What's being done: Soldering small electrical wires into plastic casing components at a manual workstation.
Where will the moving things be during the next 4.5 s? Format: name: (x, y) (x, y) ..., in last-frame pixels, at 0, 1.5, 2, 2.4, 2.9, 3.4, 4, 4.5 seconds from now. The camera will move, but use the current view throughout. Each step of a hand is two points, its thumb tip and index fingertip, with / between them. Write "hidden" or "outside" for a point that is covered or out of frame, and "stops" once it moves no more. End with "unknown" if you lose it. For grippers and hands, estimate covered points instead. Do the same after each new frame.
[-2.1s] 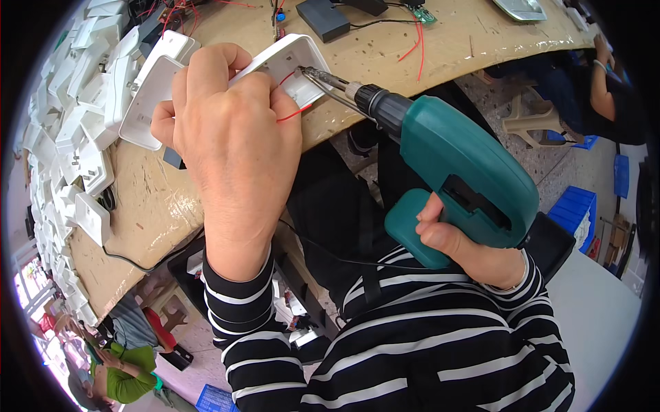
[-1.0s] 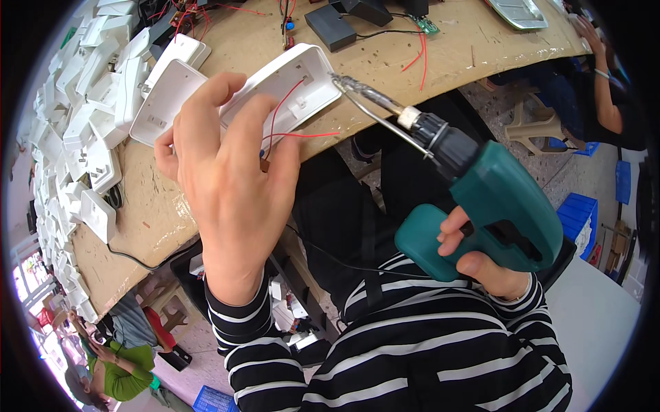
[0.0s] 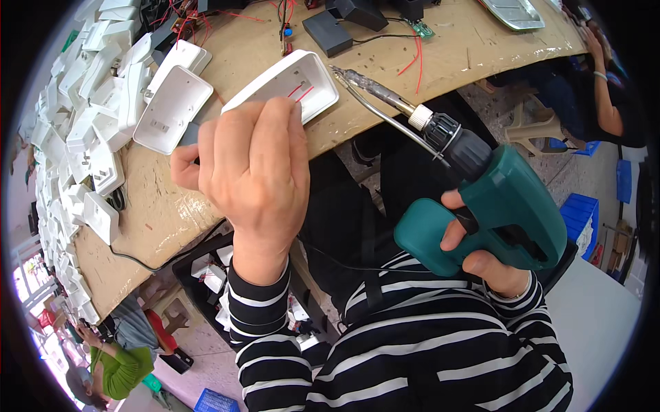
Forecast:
teal soldering gun: (502, 201) (453, 161) (454, 163) (452, 162) (451, 163) (456, 176) (510, 177) (523, 167)
white plastic casing: (282, 93) hidden (288, 89) (289, 88) (288, 88) (286, 92) (284, 97) (102, 211)
black module with circuit board and red wires: (190, 136) hidden (188, 164) (188, 164) (188, 164) hidden hidden (190, 207)
right hand: (456, 267)/(458, 181) (420, 227)/(427, 186) (421, 227)/(427, 188) (419, 230)/(426, 182) (417, 230)/(425, 175) (420, 236)/(430, 196) (478, 251)/(467, 160) (516, 232)/(491, 146)

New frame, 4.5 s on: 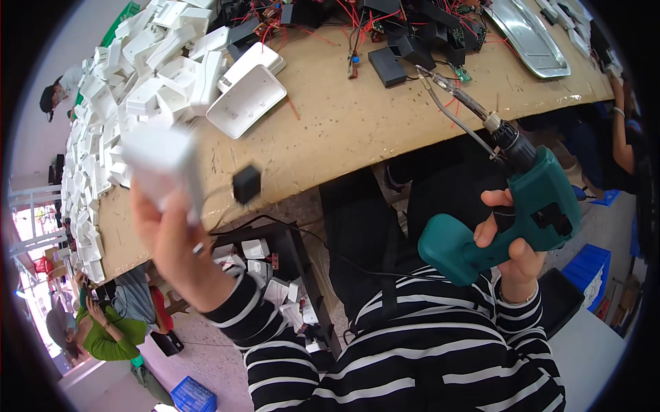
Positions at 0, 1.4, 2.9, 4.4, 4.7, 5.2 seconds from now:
teal soldering gun: (531, 196) (542, 174) (546, 168) (455, 114) (449, 99) (447, 118)
white plastic casing: (246, 101) (311, 137) (333, 139) (349, 130) (349, 124) (355, 122)
black module with circuit board and red wires: hidden hidden (262, 112) (220, 137) (254, 145) (276, 146)
left hand: (186, 187)/(160, 153) (280, 135)/(256, 112) (215, 128)/(223, 134) (241, 152)/(235, 142) (338, 163)/(335, 156) (360, 175)/(359, 169)
right hand: (520, 248)/(507, 177) (527, 210)/(516, 155) (536, 206)/(520, 149) (458, 134)/(419, 103) (447, 113)/(412, 89) (412, 172)/(413, 108)

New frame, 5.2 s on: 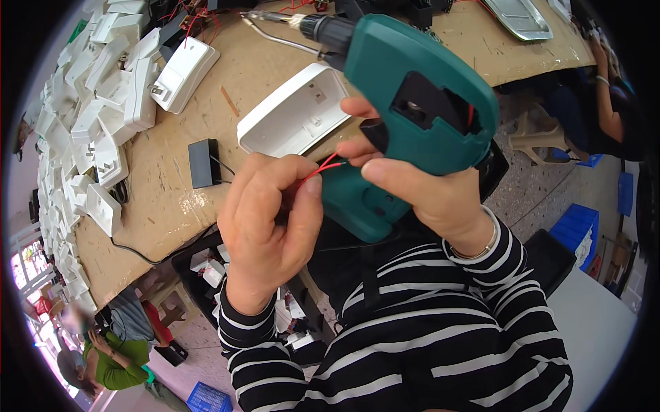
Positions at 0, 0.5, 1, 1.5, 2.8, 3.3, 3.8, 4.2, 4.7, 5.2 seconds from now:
teal soldering gun: (412, 93) (435, 98) (535, 200) (489, 230) (464, 195) (461, 196) (460, 199) (462, 202) (459, 201) (463, 205)
white plastic casing: (295, 113) (295, 113) (295, 113) (298, 102) stops
black module with circuit board and red wires: (204, 163) (205, 165) (273, 184) (202, 168) stops
left hand: (311, 176)/(307, 172) (315, 184)/(317, 179) (299, 139)/(291, 133) (293, 118)/(286, 113) (292, 112)/(283, 104) stops
right hand: (373, 166)/(368, 85) (375, 166)/(377, 93) (490, 251)/(492, 176) (454, 282)/(453, 222) (423, 258)/(429, 193) (418, 258)/(426, 208) (416, 264)/(422, 232) (416, 268)/(423, 232) (414, 267)/(420, 236) (408, 278)/(421, 222)

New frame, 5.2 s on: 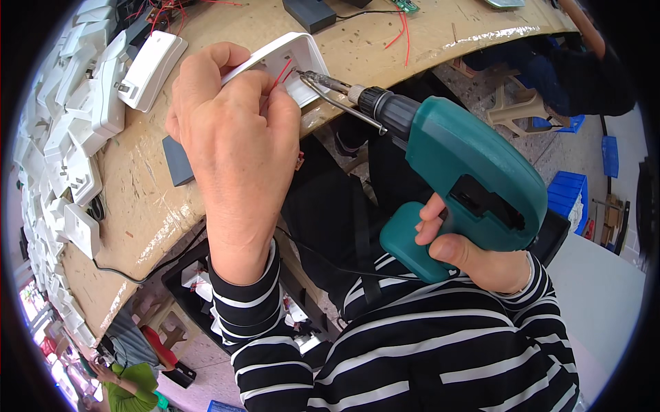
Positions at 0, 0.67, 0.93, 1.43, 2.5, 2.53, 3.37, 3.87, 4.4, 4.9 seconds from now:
teal soldering gun: (466, 167) (522, 178) (529, 177) (507, 193) (461, 175) (461, 176) (450, 170) (443, 173) (446, 173) (449, 175)
black module with circuit board and red wires: (178, 161) (178, 169) (170, 160) (176, 177) (176, 159) stops
left hand: (269, 87)/(259, 80) (274, 93)/(265, 80) (266, 112)/(273, 90) (263, 92)/(261, 81) (264, 87)/(267, 80) (264, 87)/(267, 80) (266, 86)/(266, 80) stops
right hand: (419, 255)/(424, 192) (479, 267)/(462, 191) (492, 263)/(473, 183) (467, 282)/(453, 210) (412, 256)/(425, 191) (412, 255)/(425, 191) (403, 247)/(418, 176) (401, 248)/(417, 180) (399, 248)/(417, 177) (402, 250)/(415, 183)

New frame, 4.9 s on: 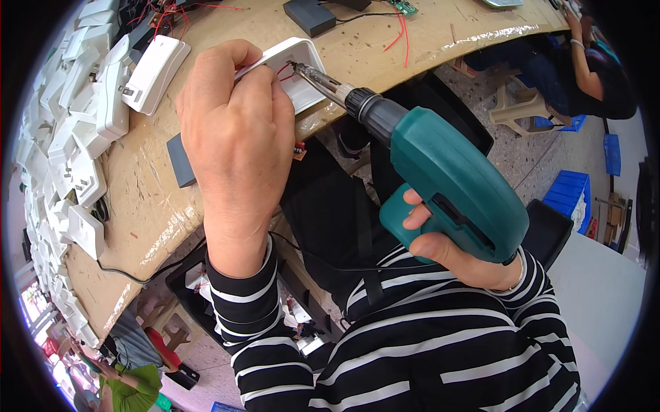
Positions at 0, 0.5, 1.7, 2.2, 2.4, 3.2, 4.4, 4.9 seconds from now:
teal soldering gun: (450, 175) (447, 172) (448, 174) (444, 173) (444, 172) (447, 175) (522, 167) (549, 128)
white plastic casing: (278, 78) (278, 78) (279, 78) (281, 78) hidden hidden (265, 87) (113, 250)
black module with circuit board and red wires: (180, 161) (182, 160) (182, 160) (183, 160) hidden hidden (167, 170) (216, 246)
right hand: (404, 250)/(417, 183) (402, 244)/(415, 178) (402, 250)/(413, 192) (401, 243)/(416, 178) (401, 246)/(417, 178) (403, 247)/(419, 174) (493, 245)/(470, 149) (550, 167)/(515, 97)

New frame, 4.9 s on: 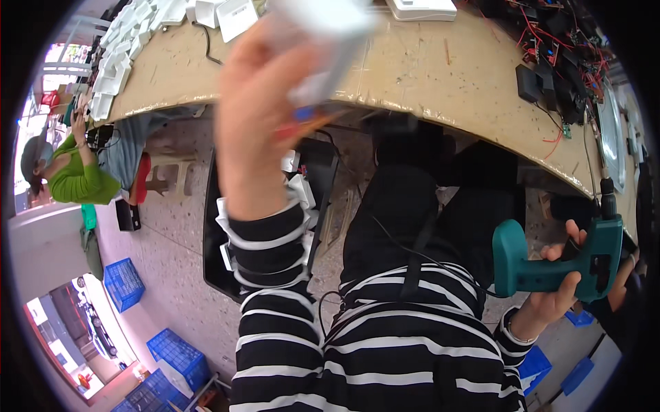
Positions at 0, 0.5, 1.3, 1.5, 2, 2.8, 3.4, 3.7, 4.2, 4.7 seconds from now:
teal soldering gun: (588, 257) (584, 251) (585, 245) (586, 245) (582, 246) (590, 233) (583, 241) stops
white plastic casing: (322, 36) (280, 168) hidden hidden hidden hidden hidden hidden hidden hidden
white plastic casing: (423, 7) (423, 7) (423, 7) (423, 7) (423, 7) (423, 7) (435, 10) (429, 3) (473, 77) (485, 79)
left hand: (315, 63)/(319, 23) (279, 179)/(274, 152) unknown
right hand: (576, 277)/(582, 228) (572, 270)/(580, 220) (572, 267)/(572, 224) (570, 267)/(573, 227) (556, 261)/(562, 228) (562, 253)/(560, 228) (569, 257)/(574, 220) (570, 254)/(575, 216) (567, 254)/(574, 215) (565, 257)/(575, 220)

